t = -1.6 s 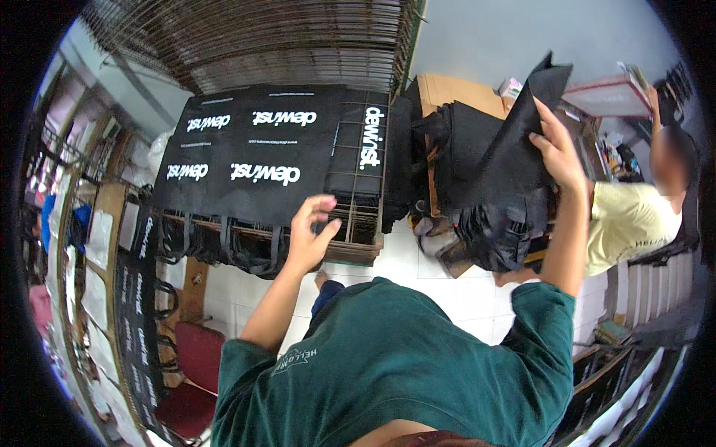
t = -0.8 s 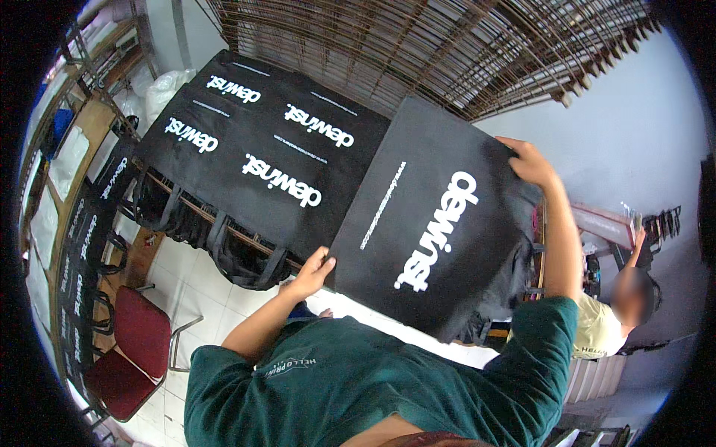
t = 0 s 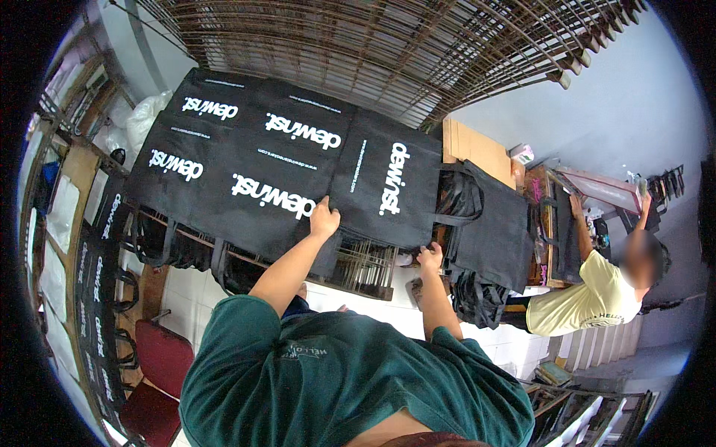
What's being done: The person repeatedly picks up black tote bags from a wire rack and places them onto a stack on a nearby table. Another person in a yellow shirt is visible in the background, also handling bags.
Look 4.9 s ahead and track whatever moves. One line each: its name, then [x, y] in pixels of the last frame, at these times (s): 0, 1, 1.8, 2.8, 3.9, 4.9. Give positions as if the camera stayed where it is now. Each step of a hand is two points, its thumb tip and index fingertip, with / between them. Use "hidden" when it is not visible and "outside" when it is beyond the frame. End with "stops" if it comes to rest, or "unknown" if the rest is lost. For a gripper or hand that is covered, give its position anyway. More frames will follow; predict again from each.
hinged wire rack shelf: [330, 69] [318, 69] [308, 147] [263, 174] stops
black dewinst tote bag: hidden hidden hidden hidden [562, 239] [308, 176]
left hand: [334, 209]/[326, 196] [334, 117]/[324, 96] [288, 193]/[300, 187] [295, 336]/[284, 328] [293, 336]/[292, 325] [308, 352]/[343, 325]
right hand: [423, 249]/[433, 243] [421, 248]/[436, 244] [439, 333]/[449, 333] [415, 336]/[417, 327] [532, 300]/[517, 295] [241, 122]/[211, 56]

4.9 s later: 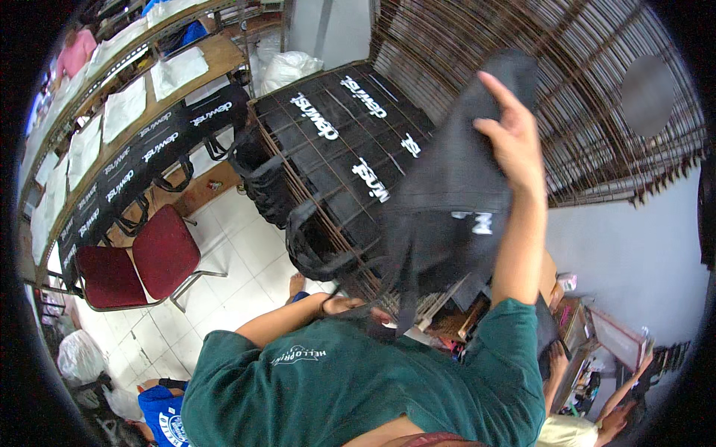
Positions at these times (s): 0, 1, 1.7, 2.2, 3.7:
black dewinst tote bag: [459, 184] [358, 94] stops
left hand: [351, 318]/[388, 317] [299, 106]/[294, 102] [305, 104]/[301, 99] [284, 127]/[260, 113] [313, 302]/[308, 288]
right hand: [481, 122]/[483, 78] [383, 128]/[399, 123] [387, 128]/[402, 127] [396, 133]/[413, 129] [396, 387]/[397, 389]

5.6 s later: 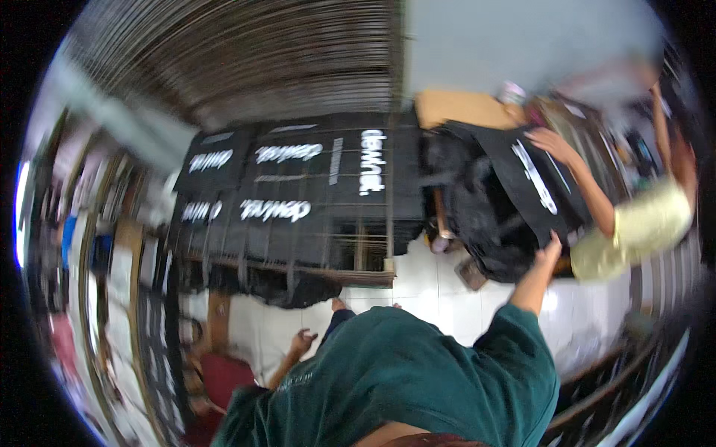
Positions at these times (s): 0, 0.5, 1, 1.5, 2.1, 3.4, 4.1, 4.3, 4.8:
black dewinst tote bag: [530, 181] [447, 113] [169, 200] [180, 200] [201, 210] stops
left hand: [317, 335]/[309, 331] [300, 292]/[302, 282] [175, 312]/[203, 269] [163, 264]/[162, 261] [178, 261]/[167, 258] [174, 260]/[163, 260] [231, 289]/[211, 296] [247, 321]/[229, 324] [322, 319]/[316, 313]
right hand: [553, 229]/[551, 224] [415, 60]/outside [120, 163]/[117, 137] [212, 204]/[212, 176] [237, 222]/[241, 201] [257, 217]/[263, 202] [366, 218]/[367, 210] [406, 225]/[411, 217] [483, 283]/[486, 280]

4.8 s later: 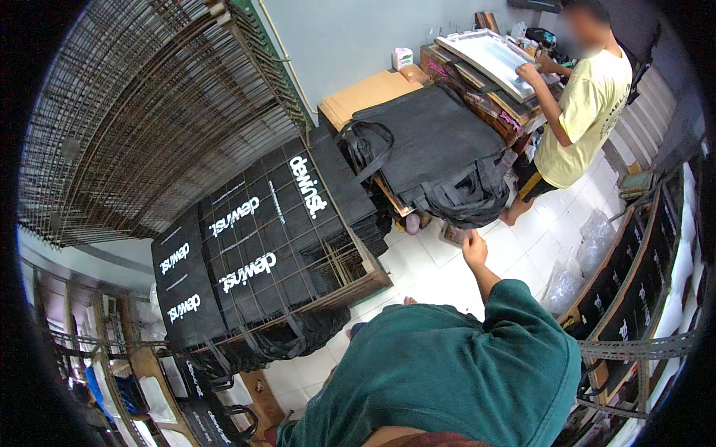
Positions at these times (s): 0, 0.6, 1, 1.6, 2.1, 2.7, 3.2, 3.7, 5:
black dewinst tote bag: hidden [505, 69] [505, 69] [435, 130] [278, 155] [178, 258] [218, 225] [222, 222] [228, 215]
left hand: [345, 348]/[337, 346] [349, 348]/[344, 348] [346, 354]/[347, 356] [351, 349]/[346, 346] [287, 305]/[350, 291] [199, 348]/[198, 318] [218, 281]/[212, 279] [225, 289]/[222, 293] [319, 334]/[303, 322]
right hand: [466, 237]/[468, 234] [469, 251]/[468, 244] [505, 170]/[507, 173] [485, 122]/[500, 100] [216, 108]/[189, 69] [248, 193]/[231, 160] [274, 203]/[272, 182] [281, 199]/[280, 186] [382, 240]/[377, 223]

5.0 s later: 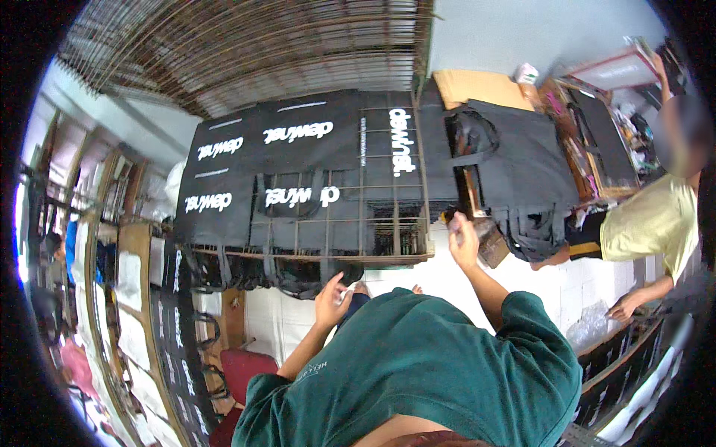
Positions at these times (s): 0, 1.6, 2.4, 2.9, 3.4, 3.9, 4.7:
black dewinst tote bag: [604, 136] [604, 136] [604, 136] [604, 136] [604, 136] [604, 136] [538, 158]
left hand: [351, 293]/[341, 274] [336, 323]/[337, 322] [338, 320]/[343, 317] [347, 326]/[346, 320] [349, 314]/[340, 309] [347, 312]/[339, 307] [345, 326]/[335, 321]
right hand: [453, 231]/[459, 214] [437, 277]/[425, 252] [437, 280]/[425, 250] [436, 281]/[424, 251] [462, 248]/[461, 230] [541, 216]/[543, 211] [600, 174]/[611, 170]

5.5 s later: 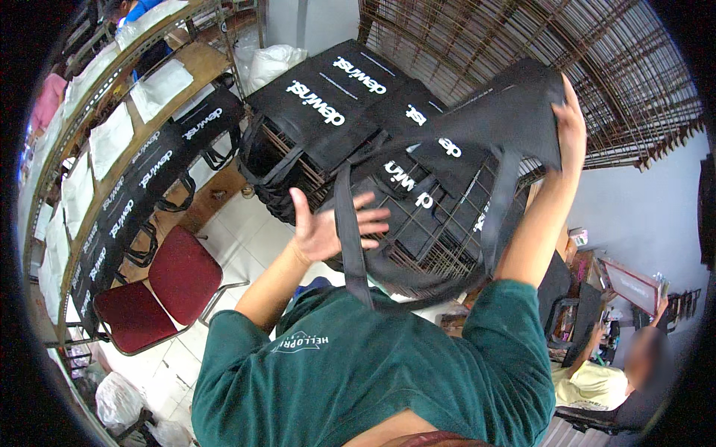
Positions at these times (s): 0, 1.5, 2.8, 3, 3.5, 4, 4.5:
black dewinst tote bag: [487, 140] [392, 172] [405, 178] stops
left hand: [290, 189]/[376, 197] [334, 182]/[312, 163] [345, 286]/[335, 278] [343, 294]/[348, 288] [348, 289]/[345, 284] [345, 293]/[339, 288] [352, 292]/[347, 284]
right hand: [555, 105]/[555, 73] [431, 232]/[440, 224] [463, 323]/[468, 322] [454, 336]/[460, 332] [458, 346]/[458, 344] [461, 337]/[457, 335] [504, 312]/[502, 304]

